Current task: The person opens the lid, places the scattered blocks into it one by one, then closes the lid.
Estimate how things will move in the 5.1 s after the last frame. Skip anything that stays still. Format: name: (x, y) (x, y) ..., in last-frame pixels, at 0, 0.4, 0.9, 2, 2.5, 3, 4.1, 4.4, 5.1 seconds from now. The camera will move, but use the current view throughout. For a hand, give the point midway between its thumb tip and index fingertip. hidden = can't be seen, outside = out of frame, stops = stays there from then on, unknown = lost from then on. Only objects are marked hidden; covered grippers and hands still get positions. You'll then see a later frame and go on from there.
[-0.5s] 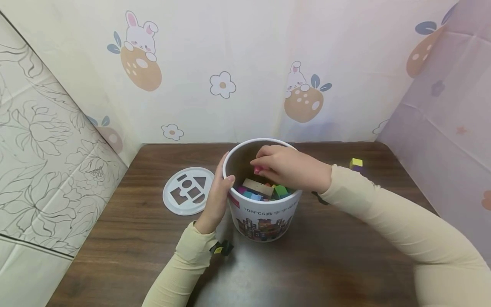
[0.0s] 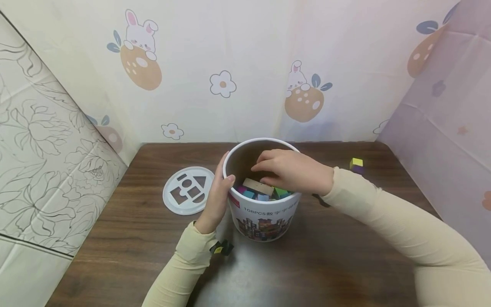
teal cube block: hidden hidden (357, 209) (354, 209) (354, 207) (350, 192) (286, 157) (268, 165) (262, 187)
right hand: (265, 180) (281, 171) (325, 163) (361, 203) (360, 204) (357, 191) (290, 158) (272, 168) (270, 174)

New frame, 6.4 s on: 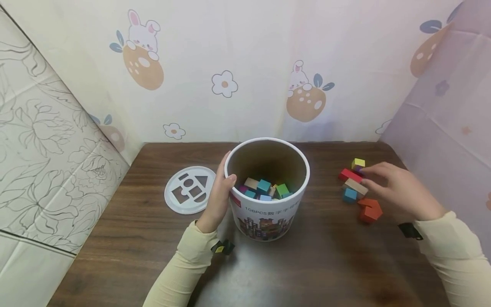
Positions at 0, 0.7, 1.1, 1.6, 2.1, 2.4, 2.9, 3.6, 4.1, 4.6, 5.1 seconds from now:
small orange block: (370, 215) (368, 216) (367, 216) (367, 215) (356, 195) (340, 176) (302, 149) (263, 172) hidden hidden hidden
right hand: (370, 180) (374, 209) (369, 213) (369, 213) (361, 193) (348, 175) (308, 150) (265, 176) (272, 175) (310, 163) (360, 173)

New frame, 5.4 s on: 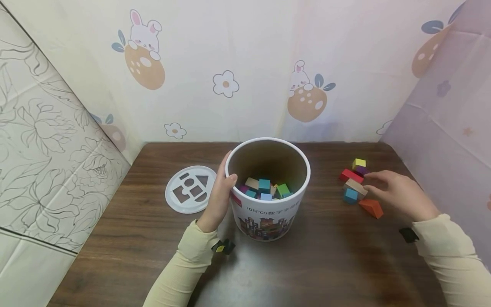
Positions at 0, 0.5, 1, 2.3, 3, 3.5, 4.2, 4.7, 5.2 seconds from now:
orange triangular block: (372, 207) (371, 209) (370, 207) (361, 177) (303, 148) (265, 160) (259, 198) stops
right hand: (373, 185) (372, 201) (373, 203) (374, 180) (315, 156) (276, 167) (285, 168) (330, 160) (361, 176)

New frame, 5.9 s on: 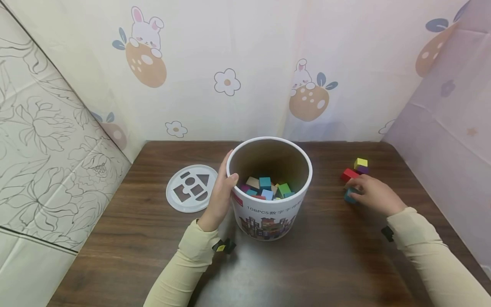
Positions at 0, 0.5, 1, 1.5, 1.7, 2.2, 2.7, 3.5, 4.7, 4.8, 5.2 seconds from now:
blue cube block: (351, 196) (351, 195) (352, 195) (347, 181) (343, 172) (322, 148) (283, 151) (280, 194) stops
right hand: (357, 193) (356, 196) (355, 197) (353, 180) (348, 171) (329, 149) (287, 152) (273, 169) (367, 169) (368, 175) (365, 186)

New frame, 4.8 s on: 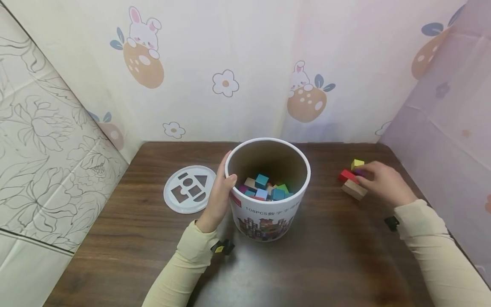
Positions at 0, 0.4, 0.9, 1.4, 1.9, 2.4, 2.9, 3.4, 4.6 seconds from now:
plain wooden rectangular block: (354, 189) (353, 190) (353, 189) (352, 181) (339, 160) (311, 143) (276, 155) (265, 174) (249, 185)
right hand: (365, 176) (362, 187) (362, 188) (362, 180) (353, 159) (323, 145) (286, 155) (274, 165) (354, 151)

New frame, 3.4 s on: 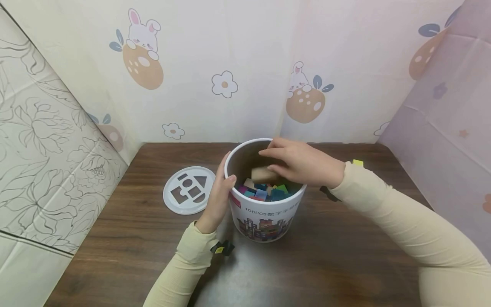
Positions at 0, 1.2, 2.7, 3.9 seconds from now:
plain wooden rectangular block: (264, 175) (248, 184) stops
red rectangular block: (348, 177) (348, 177) (346, 177) (292, 151)
right hand: (273, 166) (353, 151) (356, 174) (302, 152)

